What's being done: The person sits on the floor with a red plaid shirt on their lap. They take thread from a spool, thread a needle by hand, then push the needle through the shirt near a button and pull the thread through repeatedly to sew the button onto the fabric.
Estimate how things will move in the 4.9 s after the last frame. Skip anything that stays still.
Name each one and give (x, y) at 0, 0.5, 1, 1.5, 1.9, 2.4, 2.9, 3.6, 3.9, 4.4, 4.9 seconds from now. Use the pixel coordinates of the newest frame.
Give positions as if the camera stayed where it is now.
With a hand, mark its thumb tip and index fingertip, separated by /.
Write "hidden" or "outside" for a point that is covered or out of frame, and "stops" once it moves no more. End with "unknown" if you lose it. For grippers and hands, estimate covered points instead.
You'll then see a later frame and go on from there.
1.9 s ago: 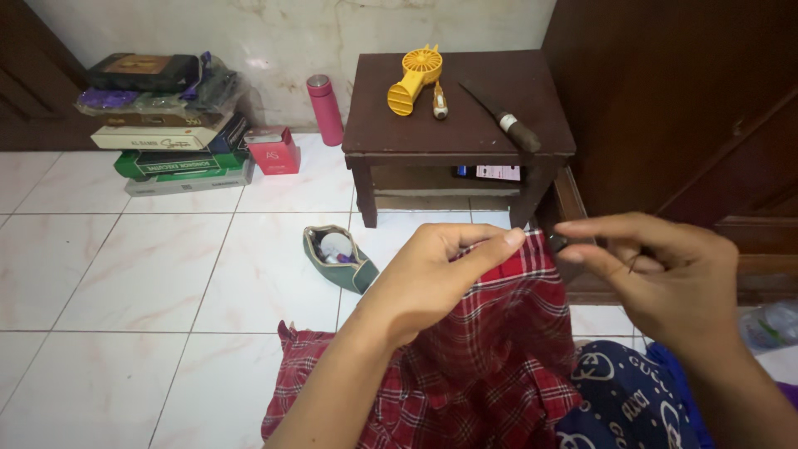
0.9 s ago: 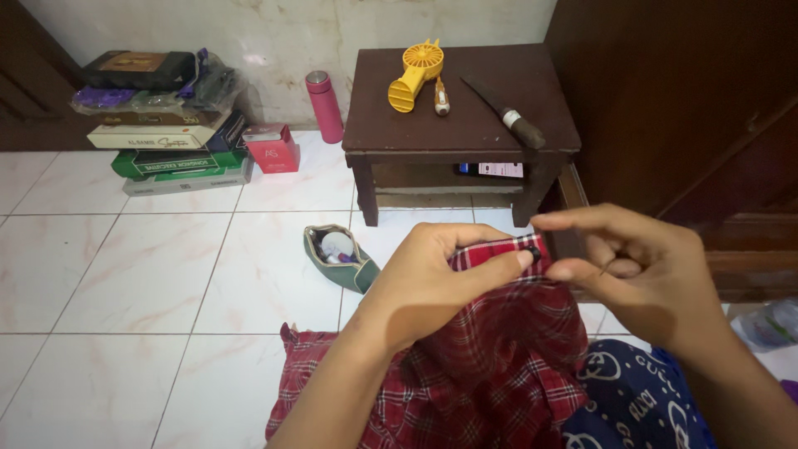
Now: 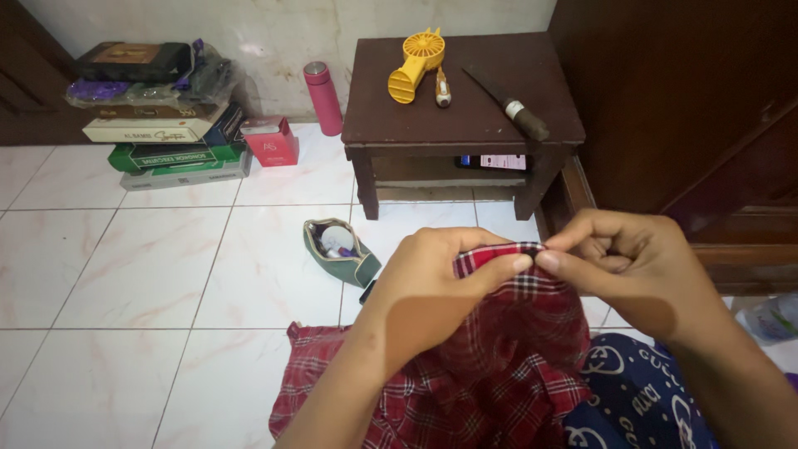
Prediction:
small black button: (535, 257) (539, 255) (529, 252) (525, 244) (525, 244) (523, 248) (522, 245) (508, 232) (500, 229) (516, 246) (524, 269)
sewing needle with thread: hidden hidden hidden (550, 256) (541, 257) (537, 258) (533, 254) hidden hidden hidden (517, 281)
left hand: (523, 264)/(514, 270) (522, 261)/(527, 263) (516, 254)/(519, 252) (514, 252)/(514, 246) (512, 254)/(507, 249) (515, 256)/(507, 245) (516, 251)/(507, 240) (499, 245)/(499, 227) (490, 240)/(487, 221) (504, 258)/(508, 241) (512, 272)/(512, 255)
right hand: (551, 261)/(549, 257) (555, 257)/(556, 259) (561, 263)/(550, 223) (575, 270)/(572, 260) (561, 288)/(569, 275) (556, 291)/(565, 279) (550, 283)/(557, 265) (519, 283)/(531, 223) (528, 302)/(542, 261) (562, 236)/(516, 200) (546, 264)/(550, 212)

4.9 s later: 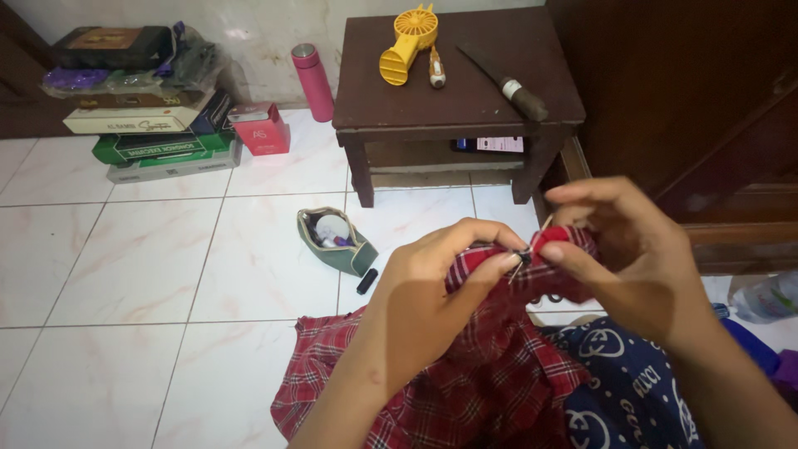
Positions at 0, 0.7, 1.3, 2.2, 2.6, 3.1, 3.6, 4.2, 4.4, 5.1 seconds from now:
red plaid shirt: (464, 362) (467, 366) (464, 359) (465, 365) (465, 363) (464, 368) (464, 374) (472, 360) (466, 348) (502, 310)
small black button: (524, 257) (513, 243) (502, 231) (515, 240) (510, 245) (510, 277) hidden hidden hidden (524, 196)
sewing needle with thread: (516, 269) (525, 256) (530, 250) (526, 254) (515, 278) (501, 311) (514, 308) (534, 167) (539, 107) outside
left hand: (511, 261)/(511, 242) (503, 251)/(505, 236) (492, 238)/(497, 227) (500, 245)/(505, 233) (498, 252)/(502, 240) (494, 281)/(501, 263) (498, 280)/(508, 267) (510, 224)/(514, 206) (498, 190)/(502, 170) (513, 198)/(518, 182)
right hand: (546, 249)/(550, 195) (526, 276)/(528, 264) (564, 265)/(579, 268) (534, 261)/(549, 257) (527, 294)/(531, 228) (531, 274)/(516, 231) (566, 314)/(561, 297) (558, 139)/(538, 157) (563, 80)/(557, 89) outside

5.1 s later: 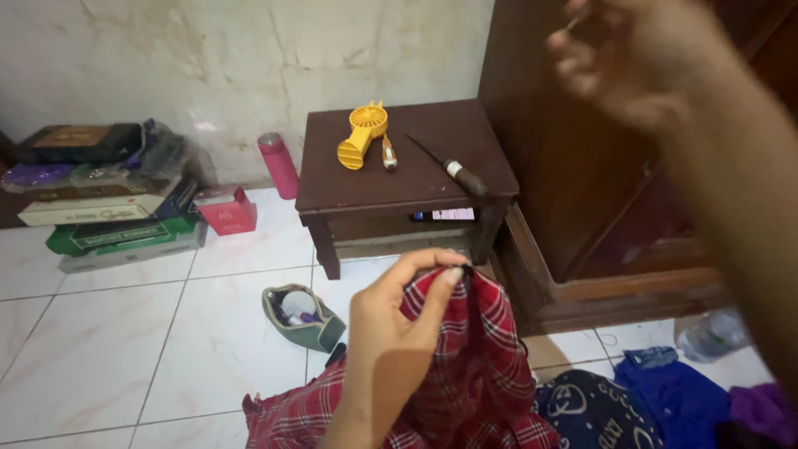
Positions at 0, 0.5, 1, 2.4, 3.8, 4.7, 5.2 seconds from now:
red plaid shirt: (455, 380) (446, 387) (444, 384) (408, 390) (444, 394) (435, 408) (428, 406)
small black button: (464, 272) (470, 280) (460, 271) (420, 266) (466, 278) (470, 296) (465, 287)
left hand: (455, 275)/(458, 259) (458, 284)/(463, 273) (452, 276)/(456, 264) (411, 275)/(413, 270) (454, 286)/(452, 285) (455, 299)/(457, 294) (449, 292)/(451, 287)
right hand: outside/(592, 8) outside/(675, 24) (625, 62)/(604, 81) (429, 264)/(435, 266) (474, 278)/(479, 296) (486, 265)/(454, 243) (478, 304)/(474, 275)

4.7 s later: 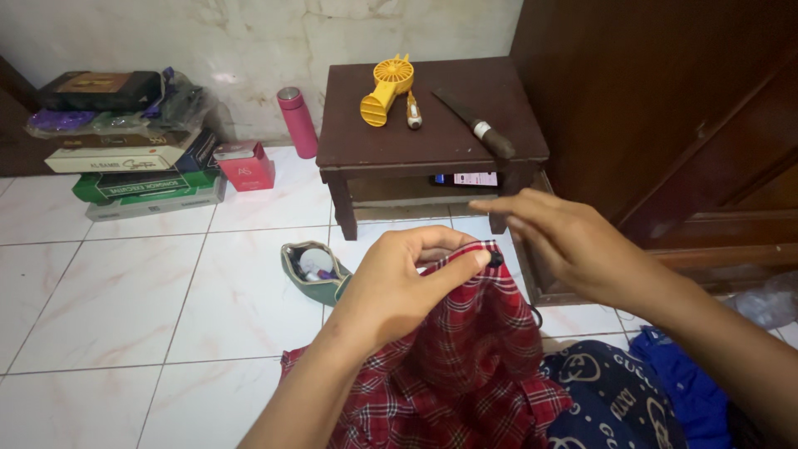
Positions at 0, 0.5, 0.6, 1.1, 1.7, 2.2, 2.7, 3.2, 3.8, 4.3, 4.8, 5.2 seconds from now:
red plaid shirt: (451, 368) (444, 365) (445, 366) (444, 367) (445, 368) (441, 370) (443, 372) (442, 371) (443, 375) (444, 376) (434, 362) (435, 360)
small black button: (495, 259) (489, 250) (490, 250) (485, 253) (494, 255) (492, 256) (496, 260) (498, 262) (503, 268) (502, 262) (466, 231) (460, 228)
left hand: (479, 261)/(480, 257) (473, 254)/(475, 249) (475, 252)/(476, 249) (471, 256)/(477, 251) (477, 260)/(479, 253) (476, 260)/(479, 255) (480, 263)/(487, 259) (480, 263)/(489, 262) (485, 268)/(496, 266) (482, 262)/(493, 261) (452, 234)/(457, 230) (450, 227)/(455, 223)
right hand: (512, 229)/(479, 205) (501, 269)/(499, 238) (500, 267)/(499, 236) (497, 263)/(490, 241) (495, 251)/(479, 244) (504, 260)/(501, 255) (508, 264)/(501, 258) (516, 265)/(505, 266) (520, 266)/(525, 257) (516, 256)/(502, 226) (568, 213)/(514, 184) (475, 246)/(471, 223)

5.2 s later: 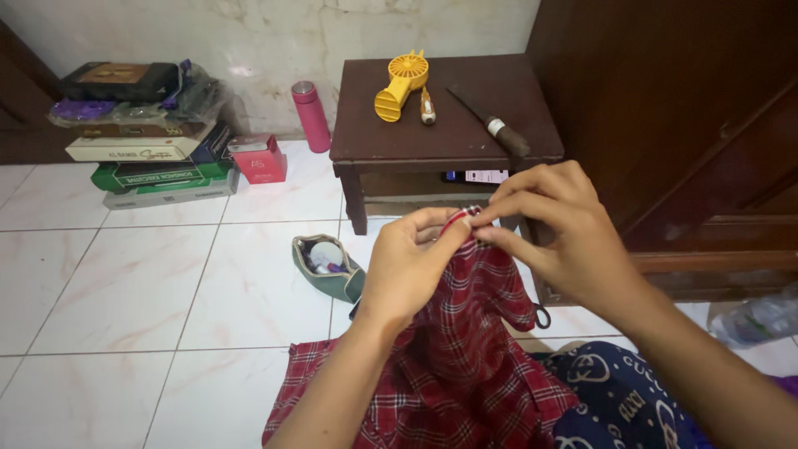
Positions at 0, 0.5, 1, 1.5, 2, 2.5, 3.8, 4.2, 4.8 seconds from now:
red plaid shirt: (444, 354) (448, 343) (456, 311) (475, 292) (469, 316) (459, 342) (458, 355) (461, 358) (455, 371)
small black button: (473, 224) (466, 222) (457, 227) (467, 250) (470, 245) (482, 251) (490, 258) hidden hidden
sewing needle with thread: hidden hidden outside outside (621, 78) (499, 259) (502, 260) hidden hidden
left hand: (463, 224)/(468, 220) (456, 224)/(460, 226) (449, 228)/(450, 227) (460, 254)/(460, 250) (462, 251)/(463, 248) (472, 256)/(471, 253) (478, 260)/(476, 248) (486, 267)/(487, 250) (468, 254)/(470, 241)
right hand: (488, 243)/(485, 220) (519, 124)/(505, 131) outside outside (602, 193)/(588, 198) (511, 265)/(519, 245) (512, 270)/(545, 258) (503, 265)/(536, 254) (523, 281)/(511, 246)

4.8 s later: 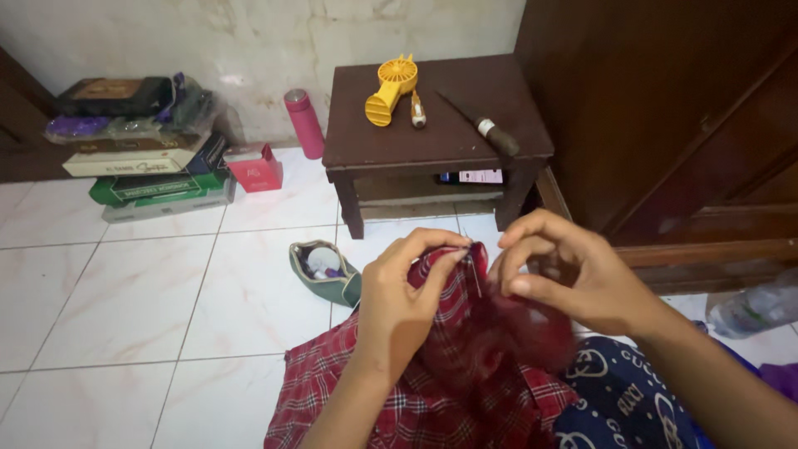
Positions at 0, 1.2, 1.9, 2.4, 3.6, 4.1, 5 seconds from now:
red plaid shirt: (449, 372) (471, 386) (490, 339) (469, 343) (446, 373) stops
sewing needle with thread: hidden (499, 144) hidden hidden hidden hidden (506, 275)
left hand: (458, 255)/(459, 243) (470, 317)/(473, 306) (475, 313)/(480, 303) (458, 286)/(463, 274) (480, 287)/(478, 283) (482, 287)/(483, 283) (487, 279)/(483, 274)
right hand: (514, 281)/(501, 246) (508, 120)/(498, 134) outside unknown

